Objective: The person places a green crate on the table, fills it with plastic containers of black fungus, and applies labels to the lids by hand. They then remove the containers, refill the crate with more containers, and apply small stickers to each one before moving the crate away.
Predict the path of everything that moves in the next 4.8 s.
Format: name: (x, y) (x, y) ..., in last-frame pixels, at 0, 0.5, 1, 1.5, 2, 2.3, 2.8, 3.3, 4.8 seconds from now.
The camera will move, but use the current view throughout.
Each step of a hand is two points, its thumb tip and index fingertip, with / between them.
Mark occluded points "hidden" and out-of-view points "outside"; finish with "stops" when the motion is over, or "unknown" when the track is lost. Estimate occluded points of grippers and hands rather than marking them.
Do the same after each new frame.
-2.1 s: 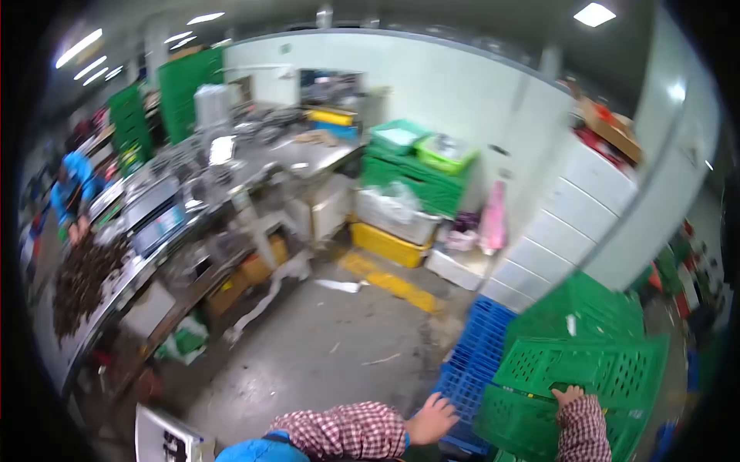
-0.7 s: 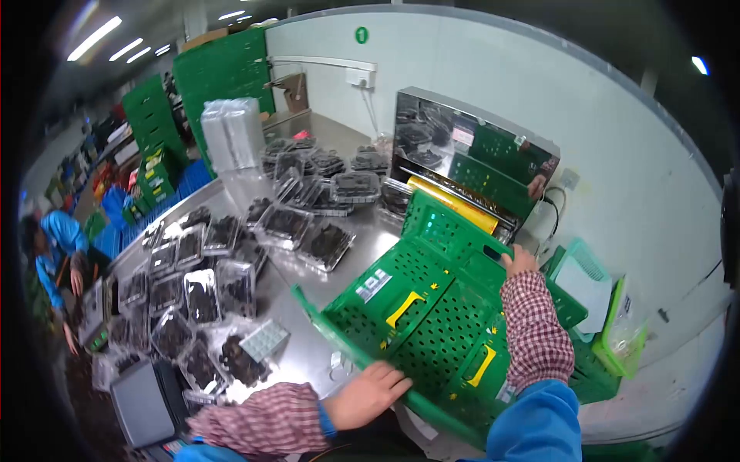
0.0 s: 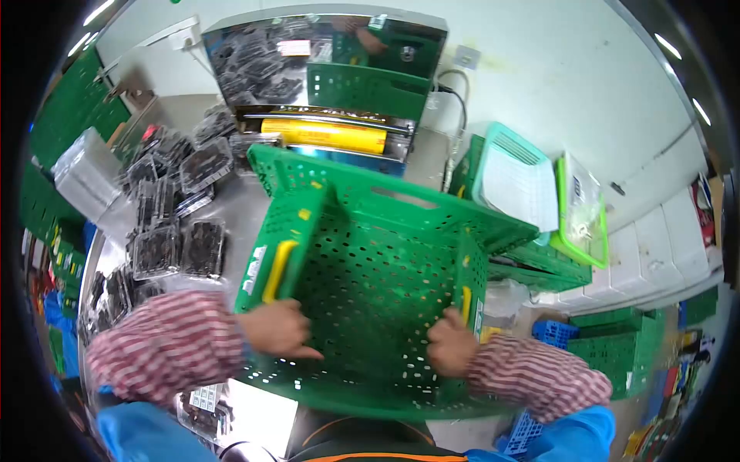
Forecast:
green folding crate: (376, 289) (380, 280) (380, 264) stops
clear container of black fungus: hidden hidden outside outside (240, 270) (252, 254) stops
clear container of black fungus: hidden hidden (192, 421) (155, 430) (333, 281) (292, 276) stops
clear container of black fungus: hidden hidden (155, 257) (155, 257) (155, 257) (155, 257) (150, 262) (419, 257) hidden
clear container of black fungus: hidden hidden (186, 440) (186, 440) (186, 440) (191, 423) (200, 393) (127, 365) hidden
clear container of black fungus: hidden hidden hidden hidden hidden hidden hidden (116, 269) (185, 242)
left hand: (311, 356)/(286, 334) (168, 367)/(180, 352) (179, 455)/(168, 451) outside (220, 268)/(204, 249) (149, 287)/(138, 270) (181, 382)/(167, 359) (94, 373)/(84, 346) (167, 256)/(150, 262)
right hand: (442, 354)/(438, 347) (538, 279)/(529, 281) (175, 393)/(170, 382) (154, 417)/(154, 398) (371, 241)/(363, 241) (375, 219)/(384, 197) (158, 247)/(178, 233) (443, 271)/(447, 262) (206, 247)/(225, 236)

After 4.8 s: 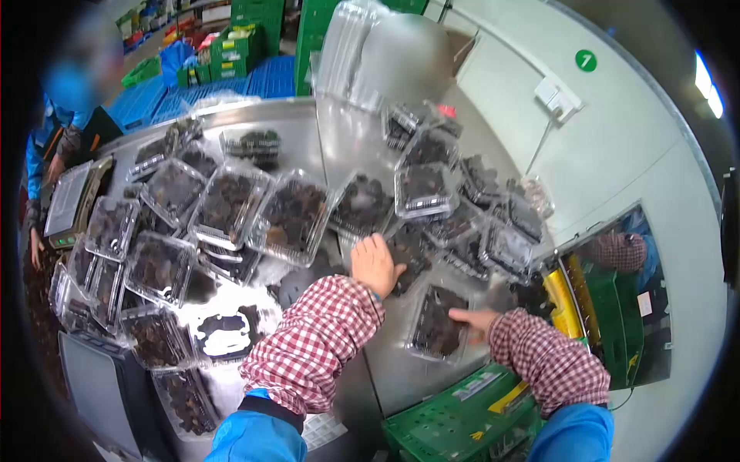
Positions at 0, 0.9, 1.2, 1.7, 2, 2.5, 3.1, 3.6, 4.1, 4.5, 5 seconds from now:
clear container of black fungus: (439, 321) (465, 451) stops
clear container of black fungus: (405, 254) (501, 431) outside (264, 461) (250, 458) (247, 458) (247, 457) outside (248, 458) stops
left hand: (401, 266)/(376, 242) outside outside outside outside outside outside (187, 456)/(187, 443) outside outside outside
right hand: (452, 319)/(462, 320) outside/(514, 447) unknown

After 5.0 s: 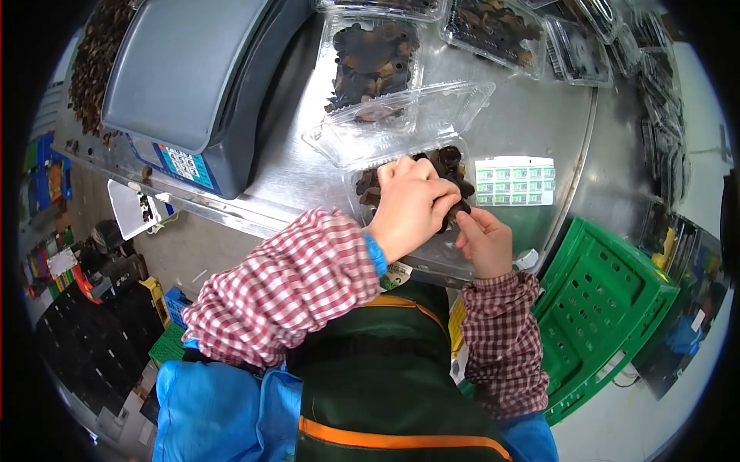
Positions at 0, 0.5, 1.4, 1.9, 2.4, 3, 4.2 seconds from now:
clear container of black fungus: (414, 182) (408, 194) (629, 404) (563, 344) (565, 323) stops
clear container of black fungus: (372, 66) (372, 66) (365, 74) (628, 125) (571, 406) hidden (535, 364)
clear container of black fungus: (495, 30) (495, 30) (495, 30) (495, 30) (495, 30) (495, 30) (499, 398)
clear container of black fungus: outside outside outside outside outside outside (655, 331)
left hand: (449, 206)/(450, 199) (275, 257)/(274, 222) (344, 94)/(338, 94) (701, 255)/(659, 132) (656, 388)/(670, 378) (642, 95)/(676, 95) (682, 357)/(692, 323)
right hand: (457, 215)/(456, 216) (477, 124)/(474, 124) (618, 444)/(627, 437) (578, 377)/(575, 366) (574, 426)/(573, 401) (654, 361)/(672, 339) (507, 406)/(520, 410)

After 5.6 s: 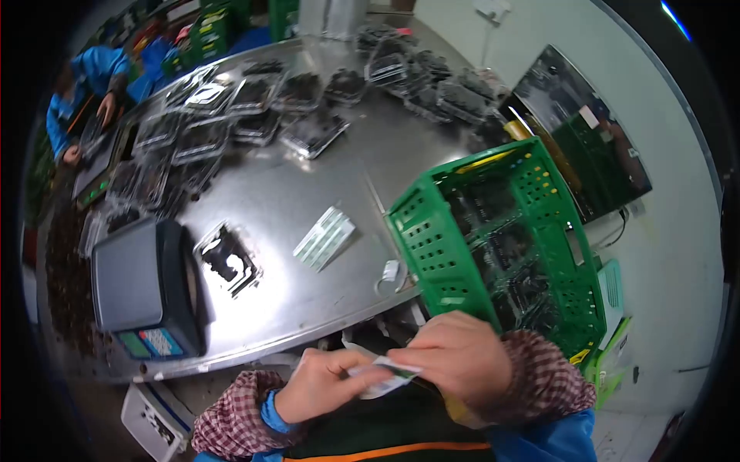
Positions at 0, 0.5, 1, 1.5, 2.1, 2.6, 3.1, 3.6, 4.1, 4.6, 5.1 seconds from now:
strip of product labels: (382, 373) (495, 282) (444, 332) (437, 310) (445, 286) (482, 283) (502, 279) (443, 305) (515, 312) (497, 289) (465, 337)
product label: hidden hidden hidden (480, 252) hidden hidden (449, 220) stops
product label: hidden hidden hidden hidden hidden hidden hidden (512, 261) (478, 277) stops
left hand: (383, 373)/(381, 368) (491, 298)/(496, 295) (453, 323)/(440, 330) (438, 323)/(431, 321) (454, 298)/(424, 235) (478, 289)/(438, 198) (486, 287)/(487, 266) (441, 326)/(433, 284) (526, 339)/(521, 323) (498, 336)/(503, 300) (458, 352)/(454, 314)
right hand: (414, 371)/(398, 357) (496, 197)/(504, 178) (554, 193)/(553, 188) (502, 234)/(496, 225) (475, 291)/(469, 271) (529, 211)/(528, 201) (535, 274)/(537, 229) (517, 257)/(514, 254) (538, 333)/(536, 310) (522, 241)/(547, 217) (542, 319)/(542, 309)

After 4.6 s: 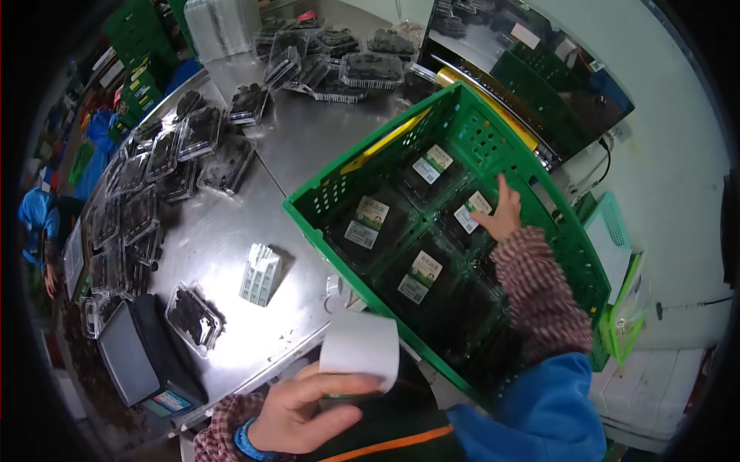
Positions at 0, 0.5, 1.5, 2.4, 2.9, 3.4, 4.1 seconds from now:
strip of product labels: (358, 356) (382, 376) (416, 384) (444, 429) (341, 415) (265, 407) hidden
sheet of small green stickers: (260, 275) (260, 275) (260, 275) (260, 275) (260, 275) (260, 275) (214, 415)
product label: hidden (496, 332) (464, 319) stops
left hand: (357, 416)/(366, 370) (372, 396)/(366, 351) (396, 416)/(404, 392) (435, 449)/(439, 435) (336, 441)/(344, 407) (252, 402)/(261, 409) (202, 401)/(195, 387)
right hand: (476, 214)/(501, 177) (502, 324)/(502, 309) (516, 251)/(538, 215) (514, 414)/(512, 390) (509, 343)/(516, 332) (259, 272)/(270, 236) (202, 405)/(185, 387)

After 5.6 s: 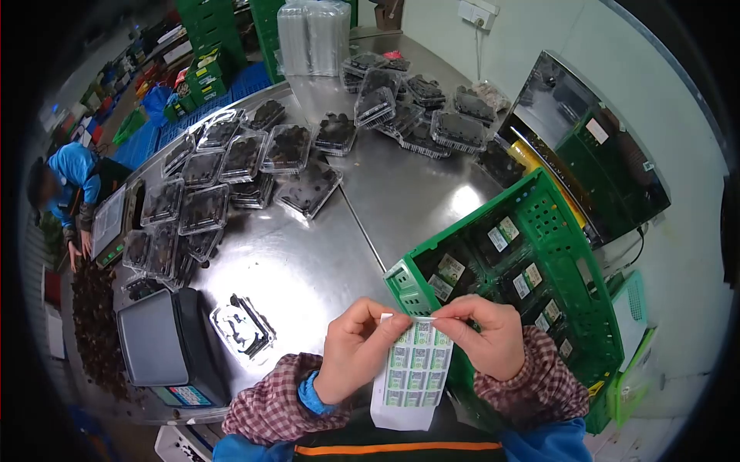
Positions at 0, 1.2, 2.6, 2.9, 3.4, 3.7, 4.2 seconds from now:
sheet of small green stickers: (412, 370) (417, 350) (524, 370) (530, 370) (524, 358) (524, 355) (516, 368)
left hand: (401, 320)/(397, 320) (389, 298)/(392, 299) (509, 356)/(508, 348) (521, 362)/(513, 354) (507, 336)/(502, 331) (492, 352)/(497, 335) (473, 384)/(481, 364)
right hand: (436, 329)/(439, 322) (532, 312)/(536, 296) (528, 371)/(532, 341) (535, 365)/(539, 349) (546, 317)/(551, 316) (563, 352)/(571, 352) (530, 403)/(536, 401)

